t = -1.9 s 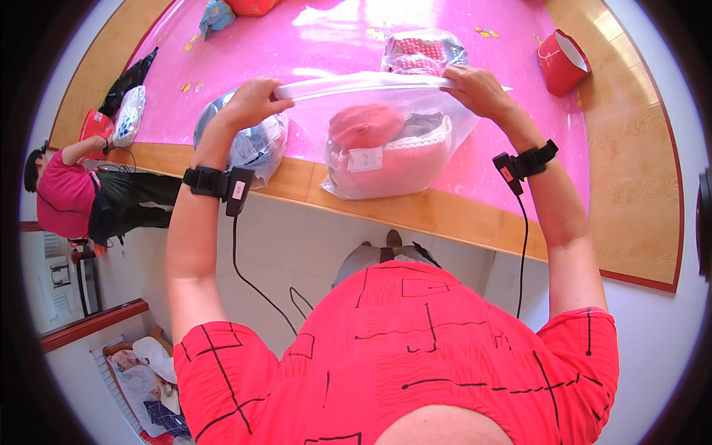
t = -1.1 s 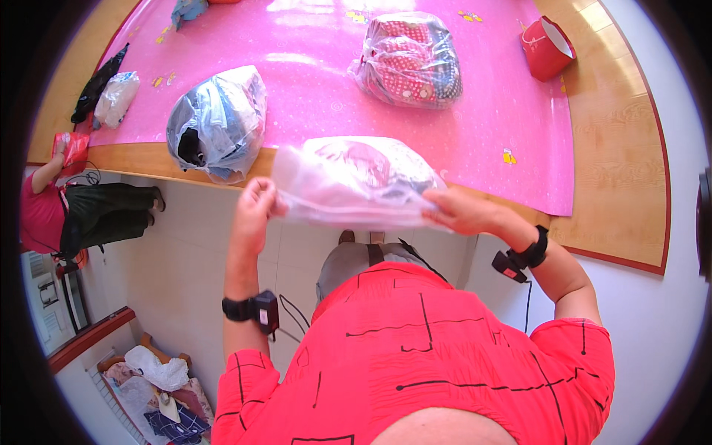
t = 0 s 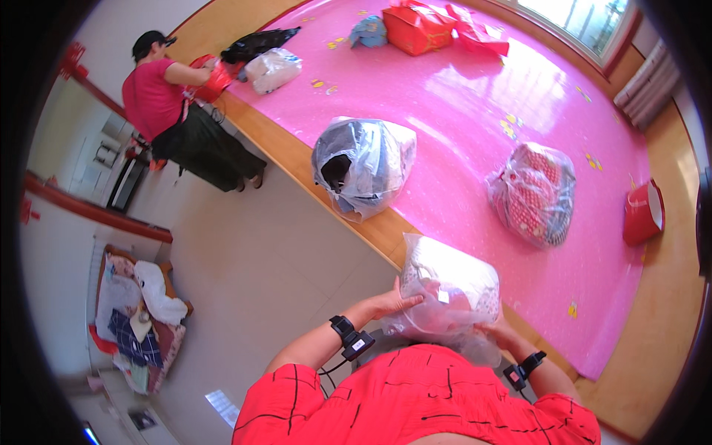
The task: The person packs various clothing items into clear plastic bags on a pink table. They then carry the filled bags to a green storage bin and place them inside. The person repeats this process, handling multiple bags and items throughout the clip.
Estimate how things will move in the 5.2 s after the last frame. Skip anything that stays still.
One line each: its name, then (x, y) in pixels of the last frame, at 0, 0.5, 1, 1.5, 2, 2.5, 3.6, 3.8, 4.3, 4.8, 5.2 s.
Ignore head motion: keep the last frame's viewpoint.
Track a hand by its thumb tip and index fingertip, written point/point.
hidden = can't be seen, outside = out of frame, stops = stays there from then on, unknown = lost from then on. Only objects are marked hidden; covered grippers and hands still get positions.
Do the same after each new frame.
clear bag with cream knit and pink clothes: (447, 289) (418, 326) (250, 424) (196, 444) outside (143, 422) (123, 401) (119, 394) (120, 384) (129, 391) (139, 404)
left hand: (419, 298)/(398, 279) (409, 334)/(409, 325) (283, 436)/(277, 421) outside outside (167, 438)/(159, 439) (144, 417)/(137, 411) (139, 408)/(134, 404) (132, 396)/(121, 388) (140, 386)/(141, 380) (149, 388)/(147, 386)
right hand: (476, 326)/(490, 297) (488, 325)/(483, 289) (312, 385)/(283, 351) (216, 410)/(194, 398) (199, 433)/(190, 431) (157, 413)/(162, 419) unknown

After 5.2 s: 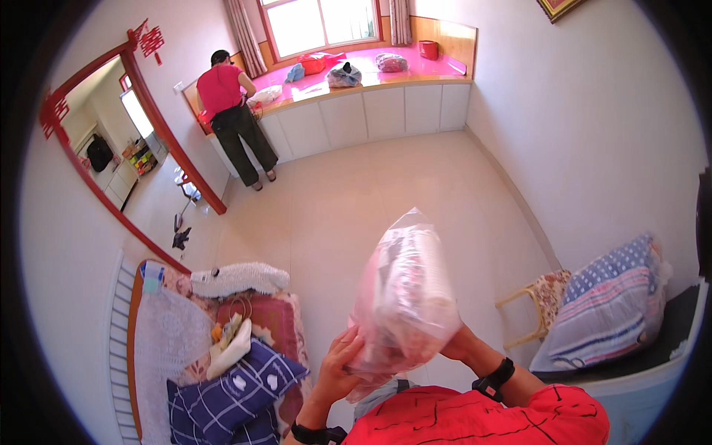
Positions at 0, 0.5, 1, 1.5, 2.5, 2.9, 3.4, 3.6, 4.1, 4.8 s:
clear bag with cream knit and pink clothes: (405, 300) (439, 150) (401, 78) (392, 66) (396, 77) (386, 67) stops
left hand: (368, 369)/(363, 336) (411, 205)/(423, 176) (392, 120)/(395, 105) (392, 88)/(391, 83) (315, 102)/(314, 107) (312, 123)/(304, 127) (313, 126)/(305, 127) (320, 127)/(311, 127) stops
right hand: (439, 308)/(416, 309) (467, 209)/(453, 204) (426, 108)/(418, 111) (420, 84)/(410, 94) (411, 93)/(421, 86) (398, 83)/(405, 81) (376, 89)/(376, 78) (376, 88)/(376, 77) unknown

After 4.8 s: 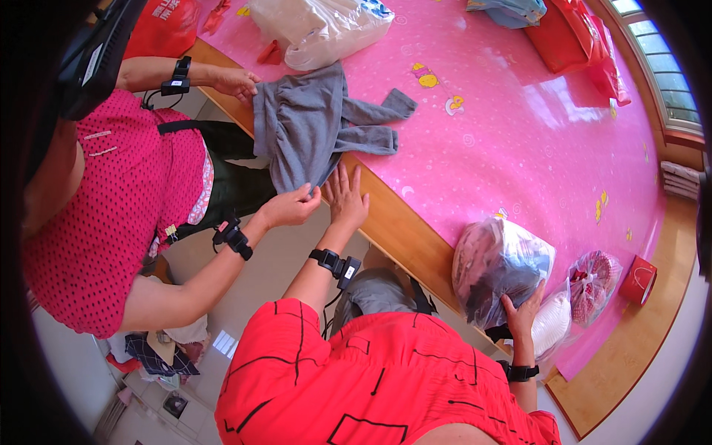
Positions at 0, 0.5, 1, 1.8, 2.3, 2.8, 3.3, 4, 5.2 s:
clear bag with gray, black and pink clothes: (502, 271) (502, 271) (502, 271) (502, 271) (502, 271) (502, 271) (503, 269) (493, 264) (499, 302)
bag of white clothes with blue print: (320, 24) (320, 24) (320, 24) (320, 24) (326, 10) (431, 87) (465, 129) stops

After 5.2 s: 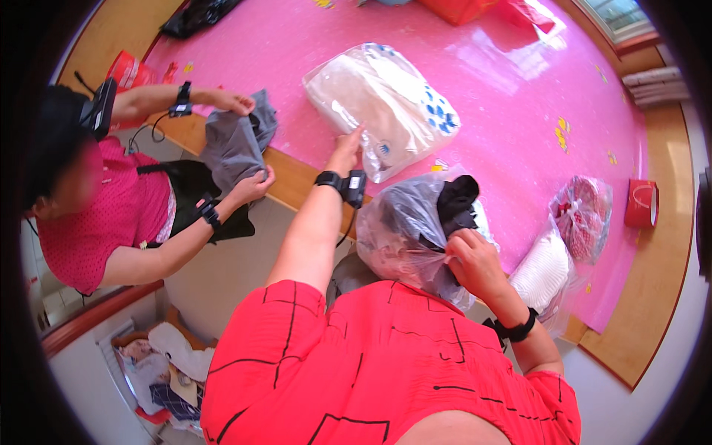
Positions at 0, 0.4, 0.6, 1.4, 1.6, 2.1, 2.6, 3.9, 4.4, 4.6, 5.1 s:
clear bag with gray, black and pink clothes: (423, 234) (425, 239) (427, 243) (443, 278) (406, 304) (307, 376) (266, 408) (231, 434) (217, 433) (208, 429) (195, 421)
bag of white clothes with blue print: (382, 108) (388, 113) (384, 123) outside outside outside outside outside outside outside (198, 439)
left hand: (365, 122)/(365, 127) (378, 125)/(383, 129) (390, 110)/(397, 111) (324, 443)/(315, 433) outside outside outside outside outside outside (207, 439)/(207, 436)
right hand: (450, 255)/(453, 249) (462, 257)/(468, 252) (464, 259)/(469, 253) (458, 252)/(468, 244) (409, 282)/(418, 274) (298, 374)/(297, 368) (256, 407)/(253, 403) (224, 434)/(223, 431) (213, 432)/(213, 431) (207, 429)/(207, 428) (195, 422)/(195, 420)

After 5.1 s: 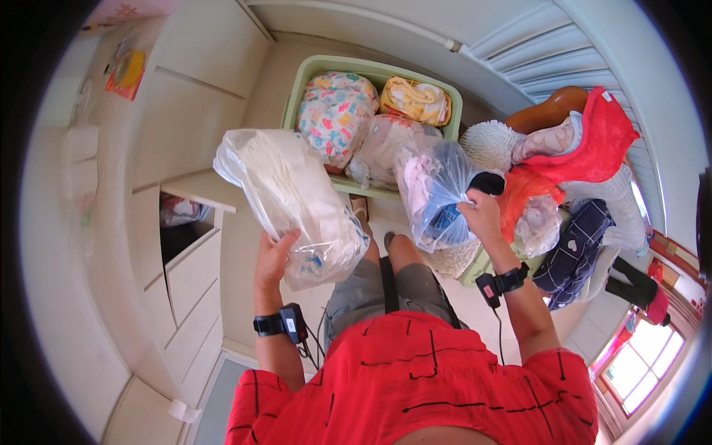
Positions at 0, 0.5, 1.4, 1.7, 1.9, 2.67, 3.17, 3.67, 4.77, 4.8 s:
clear bag with gray, black and pink clothes: (439, 192) (377, 100) (347, 89) stops
bag of white clothes with blue print: (291, 206) (270, 190) (385, 118) (440, 127) (427, 129) (458, 112) (431, 123) (449, 117) (473, 118) (473, 118)
left hand: (295, 234)/(293, 220) (290, 253)/(289, 243) (372, 263)/(376, 240) (397, 166)/(394, 160) (372, 166)/(361, 151) (414, 120)/(416, 81) (403, 117)/(395, 85) (410, 114)/(411, 81) (493, 164)/(482, 165) (502, 164)/(491, 170)
right hand: (462, 206)/(470, 207) (398, 114)/(408, 113) (406, 177)/(379, 184) (454, 174)/(443, 174) (431, 169)/(438, 168) (411, 176)/(436, 175) (394, 165)/(411, 167) (410, 161)/(417, 164) (518, 254)/(528, 250) (513, 253)/(523, 246)

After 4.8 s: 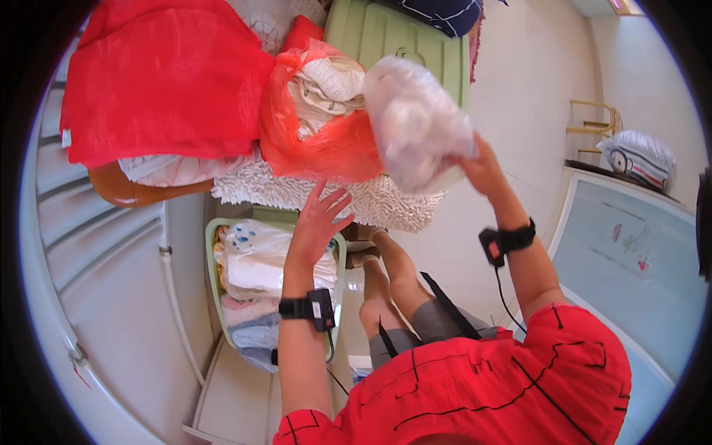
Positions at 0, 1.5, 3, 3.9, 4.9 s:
clear bag with gray, black and pink clothes: (253, 328) (253, 328) (368, 358) (349, 320) (335, 324)
small knotted clear bag of pale clothes: (416, 125) (316, 310) (308, 248) stops
left hand: (315, 198)/(329, 185) (335, 364)/(332, 349) (393, 367)/(395, 362) (348, 330)/(354, 323) (344, 327)/(334, 342)
right hand: (451, 159)/(443, 133) (321, 309)/(300, 284) (354, 317)/(350, 297) (322, 286)/(332, 279) (317, 261)/(329, 258)

